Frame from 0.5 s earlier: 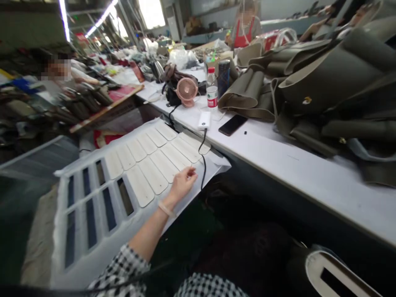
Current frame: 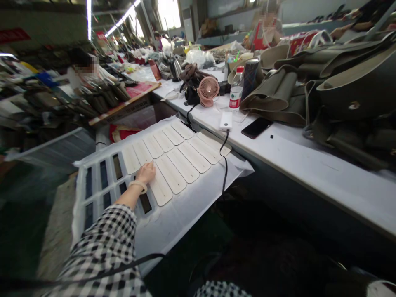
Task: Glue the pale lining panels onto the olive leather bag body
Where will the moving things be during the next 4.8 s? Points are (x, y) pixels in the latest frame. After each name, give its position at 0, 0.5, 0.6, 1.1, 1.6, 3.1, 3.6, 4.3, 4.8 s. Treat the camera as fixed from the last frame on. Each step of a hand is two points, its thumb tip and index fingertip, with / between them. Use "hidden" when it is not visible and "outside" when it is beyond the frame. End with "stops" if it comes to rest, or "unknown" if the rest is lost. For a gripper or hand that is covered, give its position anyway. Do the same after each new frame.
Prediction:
olive leather bag body: (379, 290) hidden hidden hidden hidden outside outside outside outside
pale oblong lining panel: (158, 184) (157, 184) (156, 184) (159, 179) (118, 185) hidden hidden outside outside
left hand: (157, 167)/(155, 163) (150, 161)/(148, 161) (148, 162)/(147, 162) (153, 166)/(153, 166) (114, 175)/(115, 179) (389, 280)/(385, 286) (360, 269)/(382, 294) (358, 268)/(384, 289) (359, 265)/(380, 284)

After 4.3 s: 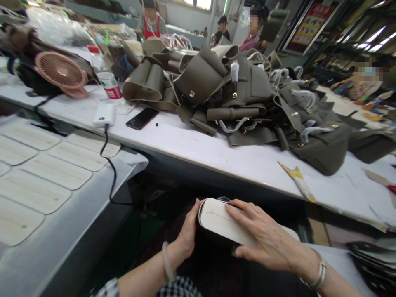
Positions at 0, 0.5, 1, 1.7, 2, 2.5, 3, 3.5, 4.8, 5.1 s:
olive leather bag body: (229, 246) (228, 244) (228, 246) (228, 247) (228, 247) (226, 247) (226, 248) (224, 247) (233, 252) (234, 256)
left hand: (197, 200)/(212, 203) (198, 198)/(210, 202) (199, 198)/(207, 200) (199, 199)/(211, 204) (199, 201)/(210, 203) (198, 199)/(206, 201) (198, 201)/(206, 195) (197, 205)/(207, 196) (200, 206)/(209, 202) (201, 205)/(209, 202)
right hand: (236, 248)/(226, 207) (236, 224)/(224, 208) (220, 218)/(213, 204) (217, 217)/(212, 208) (215, 218)/(211, 207) (215, 219)/(210, 206) (216, 220)/(207, 206) stops

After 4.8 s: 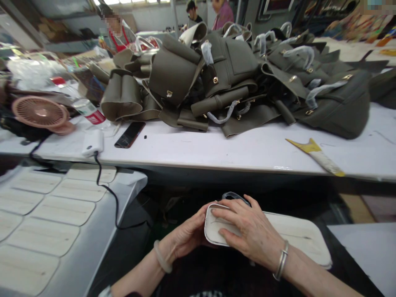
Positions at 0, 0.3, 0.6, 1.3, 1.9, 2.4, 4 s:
olive leather bag body: (254, 262) (256, 267) (254, 266) (253, 263) (255, 264) (253, 266) (261, 239)
pale oblong lining panel: (266, 234) (266, 235) (265, 234) (266, 232) (270, 232) (265, 236) (257, 231)
left hand: (206, 214)/(216, 207) (207, 213)/(217, 206) (207, 217)/(216, 206) (208, 216)/(216, 207) (213, 215)/(216, 204) (209, 219)/(214, 205) (300, 250)/(325, 255)

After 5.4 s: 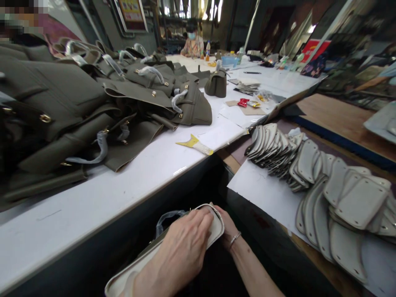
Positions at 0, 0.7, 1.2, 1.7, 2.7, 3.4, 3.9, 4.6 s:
olive leather bag body: (170, 256) (180, 274) (179, 276) (179, 269) (172, 257) (162, 254) (164, 263) (173, 279)
pale oblong lining panel: (166, 256) (167, 265) (167, 262) (172, 258) (176, 256) (163, 267) (166, 265) (170, 263)
left hand: (204, 231)/(213, 227) (207, 208)/(211, 210) (206, 209)/(212, 211) (206, 208)/(211, 211) (204, 209)/(211, 212) (155, 242)/(167, 222) (145, 255)/(152, 242) (150, 250)/(155, 239)
right hand: (211, 202)/(208, 212) (215, 217)/(211, 218) (214, 218)/(210, 217) (215, 215)/(211, 224) (209, 221)/(219, 224) (199, 218)/(202, 222) (202, 221)/(202, 219) (172, 231)/(178, 231)

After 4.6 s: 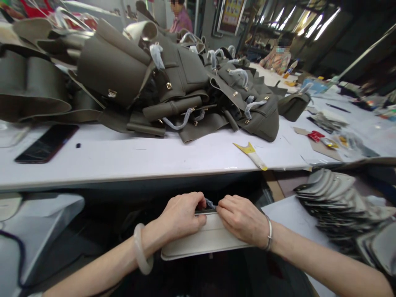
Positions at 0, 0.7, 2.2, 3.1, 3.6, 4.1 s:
olive leather bag body: (212, 249) (212, 249) (197, 225) (209, 219) (204, 216) (205, 225)
left hand: (201, 216)/(204, 210) (202, 217)/(206, 207) (234, 213)/(242, 212) (239, 212)/(242, 216) (236, 221)/(242, 215) (233, 219)/(236, 220)
right hand: (220, 213)/(220, 216) (219, 201)/(219, 208) (218, 199)/(218, 199) unknown

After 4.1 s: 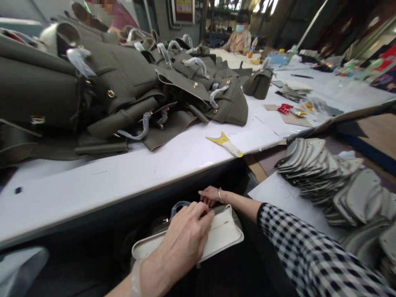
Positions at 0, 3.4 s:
olive leather bag body: (179, 239) (178, 253)
pale oblong lining panel: (188, 242) (179, 253)
left hand: (208, 222)/(214, 221) (174, 219)/(171, 230)
right hand: (197, 193)/(200, 197) (142, 243)/(139, 243)

